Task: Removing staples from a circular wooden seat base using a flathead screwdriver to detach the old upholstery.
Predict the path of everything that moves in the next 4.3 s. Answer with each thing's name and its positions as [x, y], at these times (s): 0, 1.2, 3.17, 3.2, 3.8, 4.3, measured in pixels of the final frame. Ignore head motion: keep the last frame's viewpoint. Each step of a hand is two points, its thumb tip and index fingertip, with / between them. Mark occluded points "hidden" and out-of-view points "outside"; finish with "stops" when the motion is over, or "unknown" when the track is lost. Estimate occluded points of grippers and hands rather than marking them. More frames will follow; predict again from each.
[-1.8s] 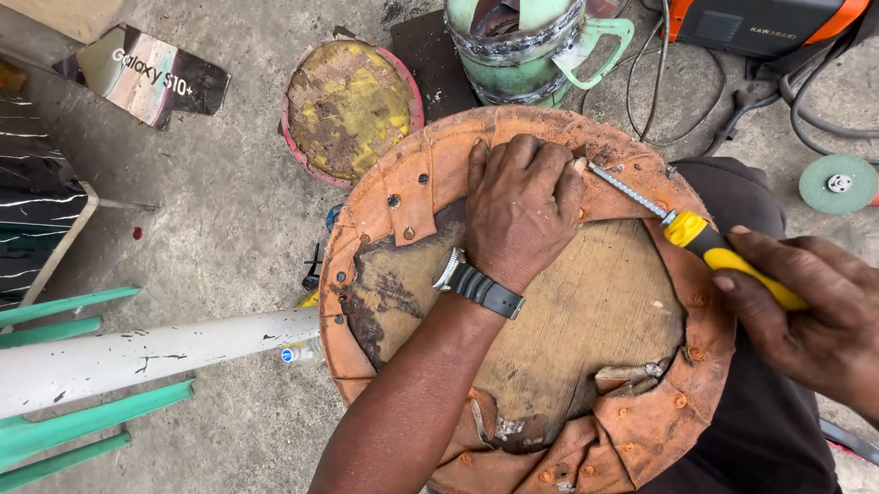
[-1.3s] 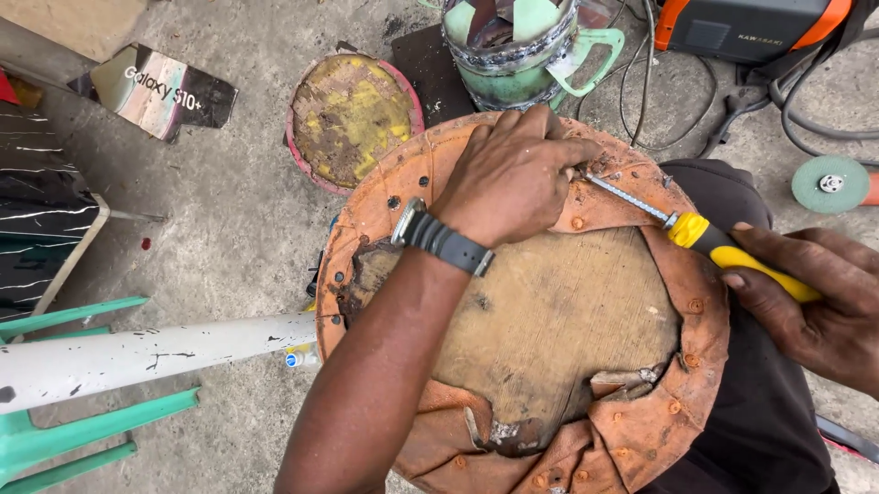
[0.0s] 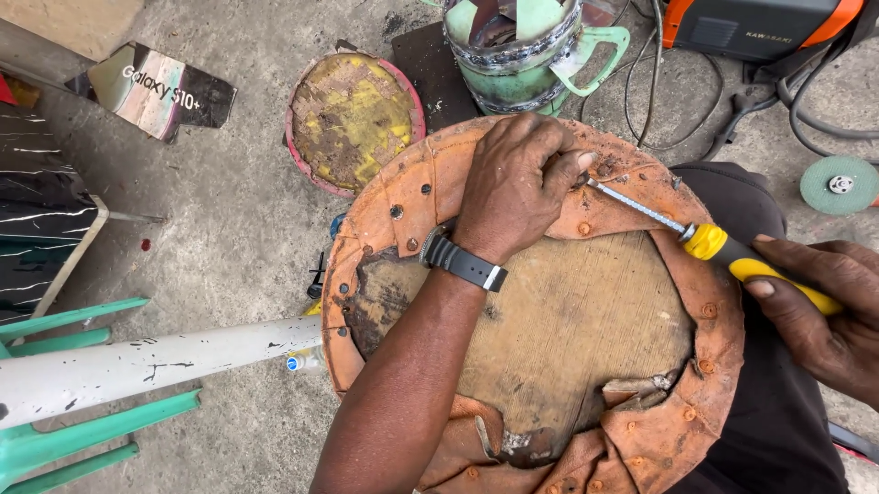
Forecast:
yellow and black flathead screwdriver: [709, 243] [778, 197] [754, 232] [759, 232] [725, 225] [723, 214]
left hand: [585, 157]/[570, 151] [557, 190]/[569, 147] [585, 201]/[580, 181] [585, 201]/[580, 180] [582, 202]/[586, 171] [577, 198]/[581, 165]
right hand: [754, 286]/[773, 243] [864, 233]/[825, 241] [861, 271]/[847, 252] [864, 272]/[844, 254] [829, 261]/[822, 232] [838, 243]/[826, 226]

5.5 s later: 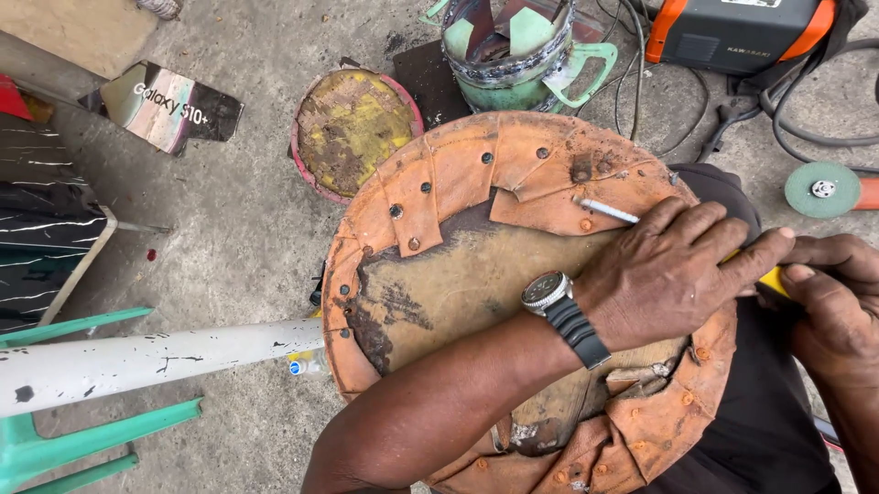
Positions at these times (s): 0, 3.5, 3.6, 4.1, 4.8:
yellow and black flathead screwdriver: [707, 248] [691, 210] [696, 212] [675, 218] [701, 230]
round wooden seat with orange upholstery: [530, 309] [517, 290] [520, 289] [512, 301] [513, 304]
left hand: [738, 264]/[784, 227] [711, 219]/[731, 189] [714, 219]/[738, 185] [538, 174]/[529, 164] [533, 165]/[543, 146]
right hand: [804, 282]/[786, 257] [816, 234]/[807, 183] [747, 251]/[752, 220] [753, 240]/[730, 225] [766, 264]/[760, 243]

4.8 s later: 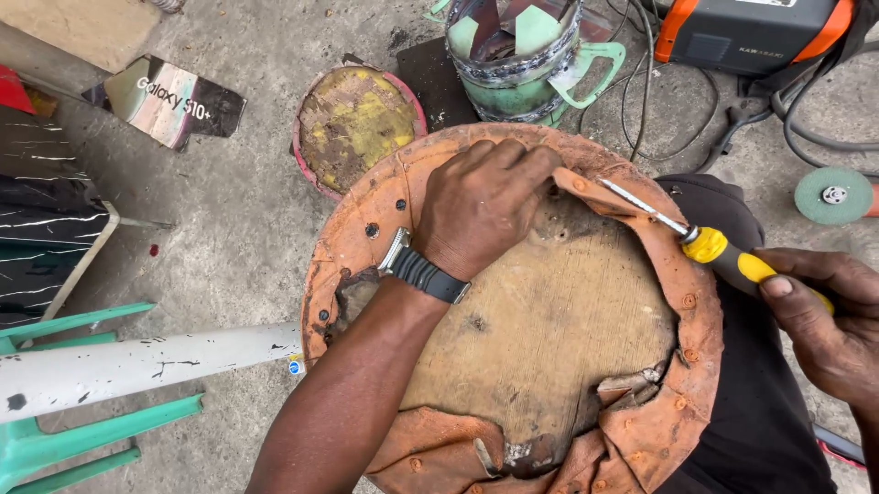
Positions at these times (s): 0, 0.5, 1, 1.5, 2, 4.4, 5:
yellow and black flathead screwdriver: [706, 246] [737, 251] [737, 254] [706, 241] [661, 237] [738, 224] [687, 221]
round wooden seat with orange upholstery: [512, 318] [519, 322] [518, 323] [513, 325] [512, 315] [523, 291] [512, 301]
left hand: [536, 178]/[546, 160] [551, 169]/[554, 148] [550, 213]/[562, 182] [550, 230]/[559, 194] [553, 211]/[547, 193] [759, 222]/[796, 206] [715, 258]/[751, 201]
right hand: [772, 283]/[766, 261] [805, 297]/[803, 270] [801, 307]/[809, 273] [758, 287]/[779, 250] [701, 288]/[697, 243] [855, 117]/[841, 80] [743, 259]/[761, 227]

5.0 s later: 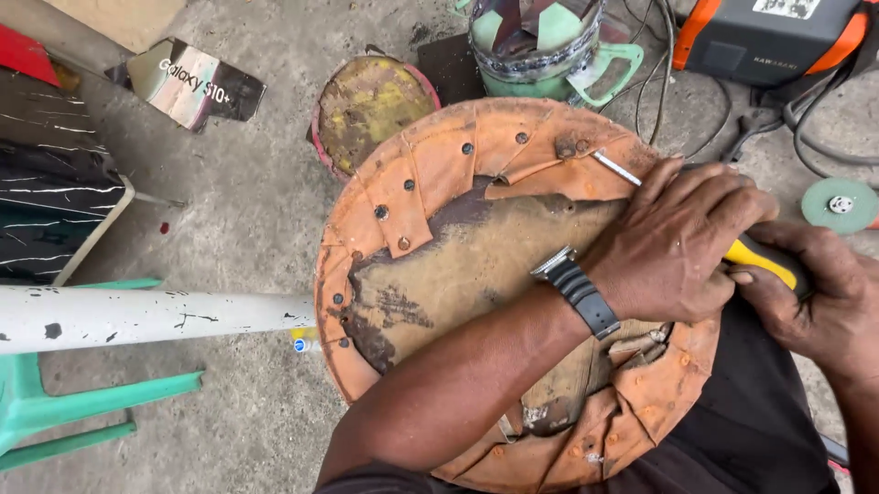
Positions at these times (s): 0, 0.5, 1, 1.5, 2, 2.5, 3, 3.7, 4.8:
yellow and black flathead screwdriver: [698, 222] [709, 209] [750, 212] [744, 221] [727, 233] [728, 239] [740, 251] [725, 234] [729, 217]
round wooden seat with orange upholstery: [519, 294] [512, 289] [531, 295] [534, 308] [537, 300] [541, 303] [534, 312] [535, 308] [532, 304]
left hand: [725, 260]/[764, 204] [678, 144]/[680, 82] [539, 83]/[497, 112] [546, 93]/[512, 136] [540, 90]/[511, 139] [538, 88]/[513, 123] [537, 93]/[509, 151] [536, 88]/[510, 131] [537, 85]/[507, 138]
right hand: [751, 263]/[771, 232] [746, 239]/[757, 210] [771, 244]/[784, 216] [779, 249]/[793, 217] [776, 255]/[760, 272] [762, 265]/[749, 249] [763, 289]/[776, 246] [770, 251]/[741, 237] [777, 235]/[752, 229]

